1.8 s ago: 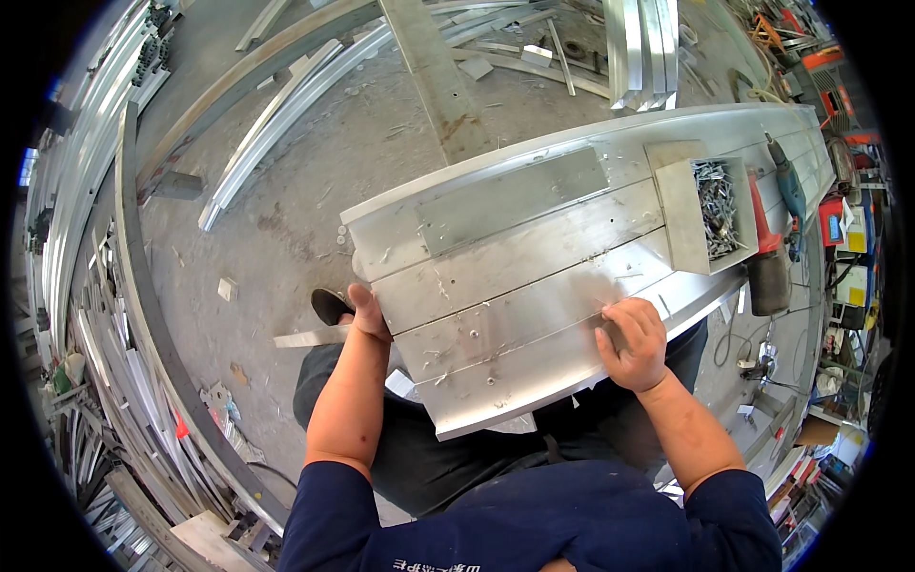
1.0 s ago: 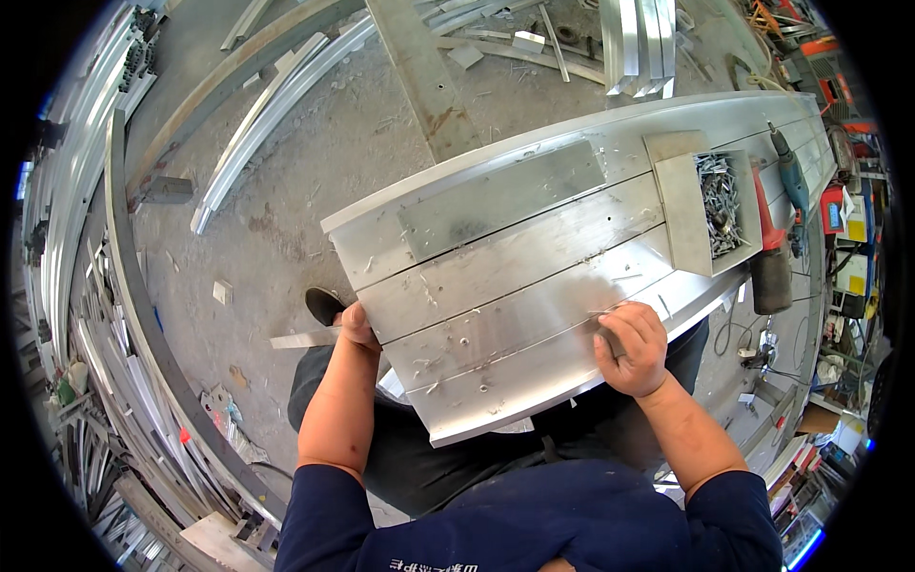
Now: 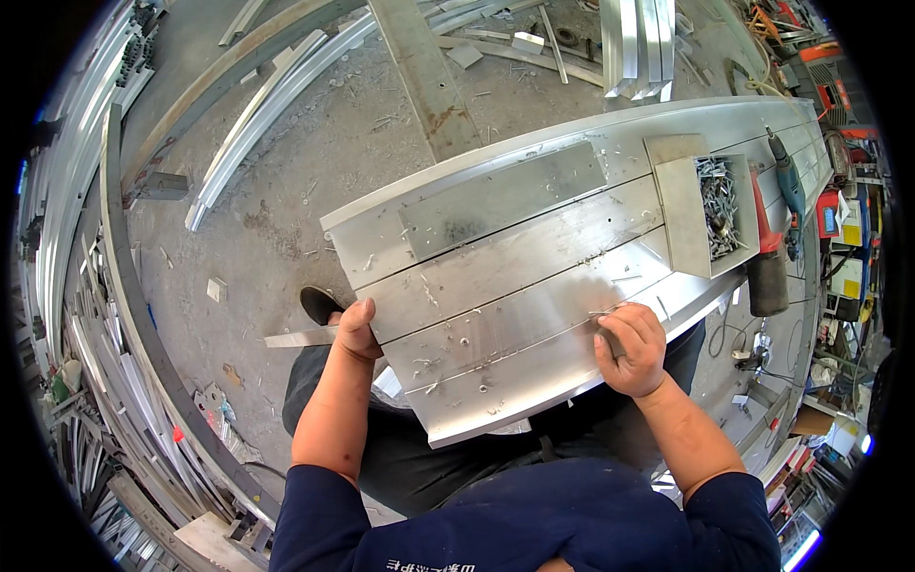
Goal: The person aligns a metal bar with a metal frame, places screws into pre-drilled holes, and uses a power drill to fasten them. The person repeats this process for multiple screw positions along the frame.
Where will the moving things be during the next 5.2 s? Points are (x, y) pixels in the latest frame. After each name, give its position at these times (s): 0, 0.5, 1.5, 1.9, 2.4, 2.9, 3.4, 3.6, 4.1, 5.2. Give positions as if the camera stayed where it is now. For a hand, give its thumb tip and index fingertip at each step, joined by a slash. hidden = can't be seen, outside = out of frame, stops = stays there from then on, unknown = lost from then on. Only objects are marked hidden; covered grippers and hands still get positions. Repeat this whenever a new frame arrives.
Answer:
left hand: (368, 305)/(409, 269) (349, 303)/(402, 268) (352, 305)/(401, 274) (363, 305)/(403, 277) (370, 309)/(402, 280) (368, 317)/(404, 283) (367, 316)/(408, 283) (368, 311)/(409, 270) (394, 313)/(421, 272) (391, 317)/(416, 273)
right hand: (600, 336)/(604, 321) (601, 335)/(604, 322) (603, 335)/(604, 321) (602, 336)/(604, 323) (603, 336)/(605, 324) (604, 337)/(605, 324) (604, 336)/(605, 322) (604, 336)/(606, 322) (605, 334)/(606, 321) (713, 200)/(723, 207)

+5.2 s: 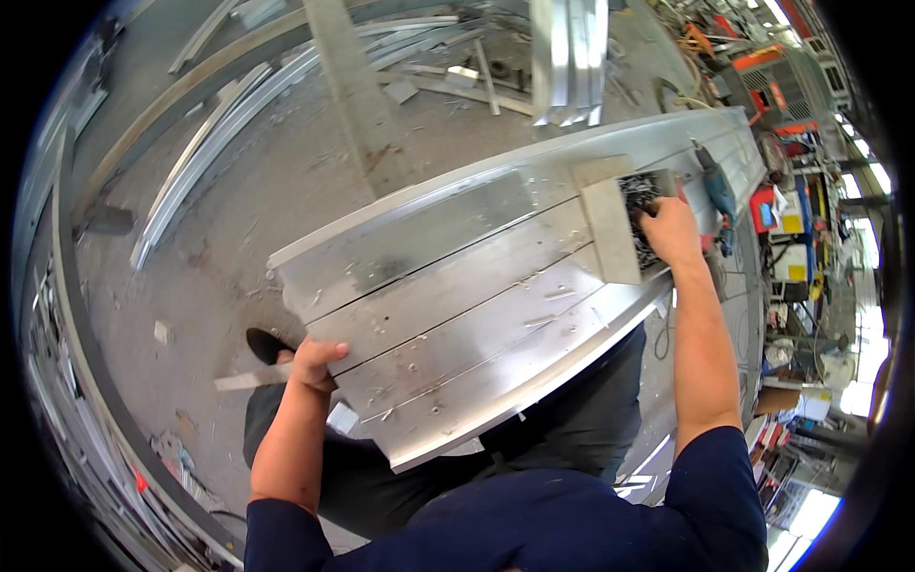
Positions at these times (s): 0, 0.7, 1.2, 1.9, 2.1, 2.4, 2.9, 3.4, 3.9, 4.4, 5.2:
long flat metal bar: (257, 378) (246, 387) (247, 392) (260, 392) (266, 390) (253, 380) (236, 389) (234, 395) (234, 398) (244, 401) (236, 393)
red pneumatic rivet gun: (711, 257) (711, 257) (711, 257) (711, 257) (711, 257) (711, 257) (711, 257) (711, 257) (711, 257) (711, 257) (760, 265)
small silver rivet: hidden hidden (654, 201) (657, 195) (581, 233) (440, 297) (394, 318) (392, 318) (389, 319) hidden hidden
left hand: (342, 350)/(362, 306) (348, 346)/(374, 305) (346, 343)/(369, 300) (330, 345)/(358, 300) (329, 348)/(356, 299) (338, 345)/(367, 301) (349, 341)/(379, 299) stops
right hand: (642, 213)/(652, 219) (646, 205)/(650, 204) (654, 206)/(654, 201) (662, 203)/(663, 206) (597, 234)/(597, 232) (461, 294)/(464, 289) (412, 323)/(413, 318) (408, 319)/(405, 315) (405, 325)/(398, 312) (667, 177)/(679, 164) (734, 230)/(735, 219)

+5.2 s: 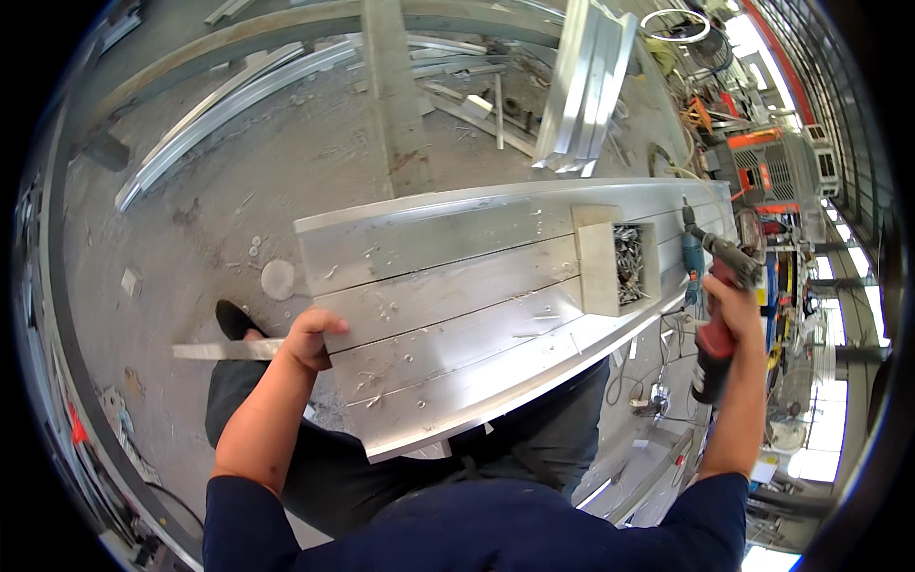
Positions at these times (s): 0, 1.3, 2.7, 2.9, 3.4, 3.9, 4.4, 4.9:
long flat metal bar: (229, 350) (202, 370) (207, 373) (209, 375) (293, 428) (293, 428) (289, 386) (233, 351)
red pneumatic rivet gun: (722, 312) (495, 336) (524, 328) (602, 337) (635, 361) (562, 309) (573, 330) (584, 338)
left hand: (338, 327)/(372, 292) (362, 318)/(393, 289) (363, 312)/(394, 295) (363, 306)/(390, 293) (279, 326)/(300, 328) outside (268, 365)/(268, 353) (265, 350)/(266, 337)
right hand: (701, 283)/(703, 275) (474, 353)/(485, 328) (488, 355)/(494, 328) (561, 361)/(553, 325) (611, 365)/(611, 339) (566, 317)/(573, 297) (559, 358)/(577, 319) (507, 379)/(525, 345)

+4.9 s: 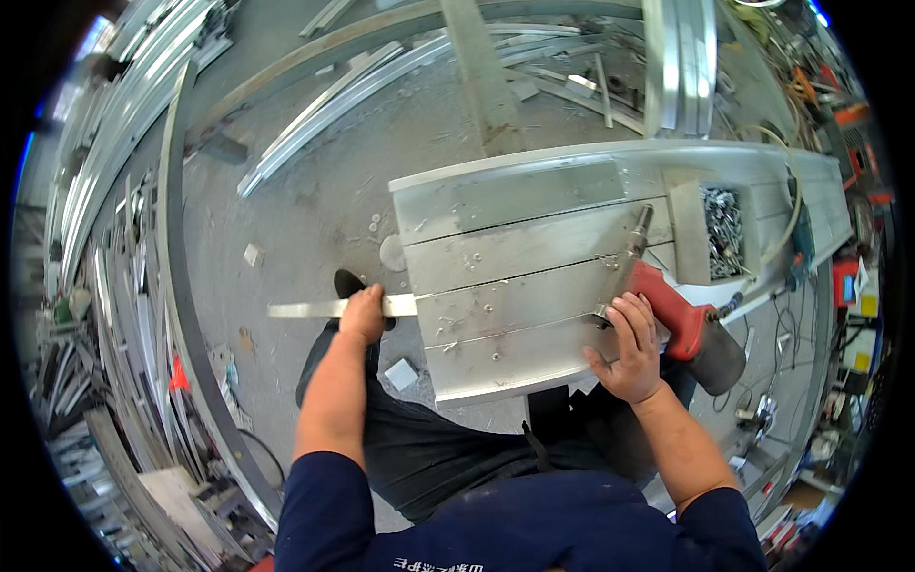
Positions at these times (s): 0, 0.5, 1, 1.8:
long flat metal bar: (340, 307) (319, 314) (322, 292) (319, 294)
left hand: (371, 310)/(374, 299) (275, 331)/(285, 318) (309, 300)/(319, 289) (408, 292)/(410, 275)

